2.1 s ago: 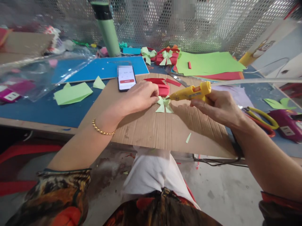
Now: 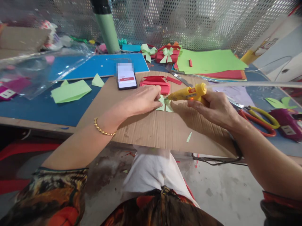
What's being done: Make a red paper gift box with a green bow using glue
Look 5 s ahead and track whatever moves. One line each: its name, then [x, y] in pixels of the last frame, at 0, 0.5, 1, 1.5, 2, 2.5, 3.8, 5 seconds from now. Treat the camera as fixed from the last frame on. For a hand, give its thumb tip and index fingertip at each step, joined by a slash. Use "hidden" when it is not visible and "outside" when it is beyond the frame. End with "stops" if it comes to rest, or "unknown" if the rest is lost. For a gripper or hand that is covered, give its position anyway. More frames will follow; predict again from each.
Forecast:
yellow hot glue gun: [192, 94] [194, 93] [197, 92] [193, 93] [218, 78] [218, 91] [216, 102] [216, 102]
light green paper bow: [165, 104] [165, 103] [165, 105] [165, 104] [165, 103] [165, 102] [175, 108] [212, 148]
left hand: [158, 103]/[156, 102] [157, 104]/[157, 101] [159, 104]/[159, 105] [159, 104]/[159, 105] [154, 97]/[152, 101] [158, 99]/[155, 100] [178, 114]/[161, 108] [252, 187]/[203, 150]
right hand: [184, 101]/[197, 106] [186, 101]/[200, 108] [191, 100]/[197, 106] [186, 100]/[196, 107] [204, 87]/[205, 94] [216, 98]/[213, 95] [176, 119]/[179, 94] [225, 171]/[209, 125]

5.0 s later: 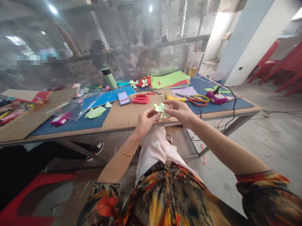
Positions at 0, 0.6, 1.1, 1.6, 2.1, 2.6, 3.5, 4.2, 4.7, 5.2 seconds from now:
light green paper bow: [160, 110] [161, 101] [153, 106] [156, 110] stops
red paper gift box: [141, 99] [142, 100] [145, 102] stops
left hand: [168, 113]/[161, 114] [137, 96]/[140, 96] [139, 100]/[141, 101] [139, 101]/[140, 103] [137, 101]/[137, 103] [137, 99]/[140, 101] [137, 102]/[137, 102] [140, 106]/[137, 104] stops
right hand: [160, 111]/[163, 105] [157, 103]/[158, 96] [152, 105]/[151, 101] [147, 99]/[147, 102] [146, 100]/[144, 103] [144, 99]/[143, 101] [144, 101]/[143, 103] [146, 103]/[144, 98] [147, 100]/[145, 101] [148, 102]/[147, 102]

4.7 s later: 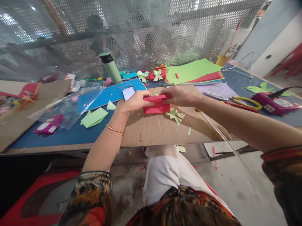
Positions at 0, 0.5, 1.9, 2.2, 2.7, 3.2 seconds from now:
yellow hot glue gun: [201, 99] [201, 99] [201, 99] [199, 103] [215, 92] [189, 101]
red paper gift box: [156, 104] [158, 105] [159, 97] [154, 94] stops
left hand: [152, 105]/[151, 102] [152, 108]/[151, 106] [156, 102]/[155, 96] [151, 98]/[149, 94] [152, 98]/[151, 95] [157, 98]/[154, 96]
right hand: [163, 101]/[160, 102] [164, 105]/[163, 104] [230, 101]/[223, 103] [211, 105]/[204, 98] [210, 99]/[206, 94] [188, 106]/[186, 105]

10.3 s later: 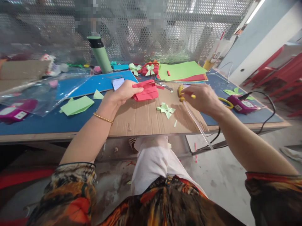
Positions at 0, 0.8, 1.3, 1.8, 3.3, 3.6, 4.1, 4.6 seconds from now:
light green paper bow: [166, 110] [159, 94] [150, 91] [148, 88] [150, 92] stops
left hand: [143, 91]/[142, 91] [145, 89]/[142, 91] [145, 86]/[141, 89] [144, 87]/[141, 89] [149, 89]/[143, 92] stops
right hand: [185, 94]/[180, 95] [159, 97]/[165, 94] [147, 90]/[155, 87] [148, 88]/[155, 84] [145, 87]/[155, 87] [145, 90]/[156, 87] [147, 89]/[156, 87] [151, 87]/[156, 81]

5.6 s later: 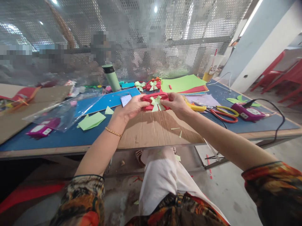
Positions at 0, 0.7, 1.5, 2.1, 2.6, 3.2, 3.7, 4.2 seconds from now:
right hand: [156, 101]/[161, 98] [165, 101]/[158, 101] [162, 105]/[161, 109] [179, 91]/[172, 89] [161, 101]/[160, 93] [165, 95]/[165, 89] [164, 99]/[161, 94] [164, 100]/[162, 94]

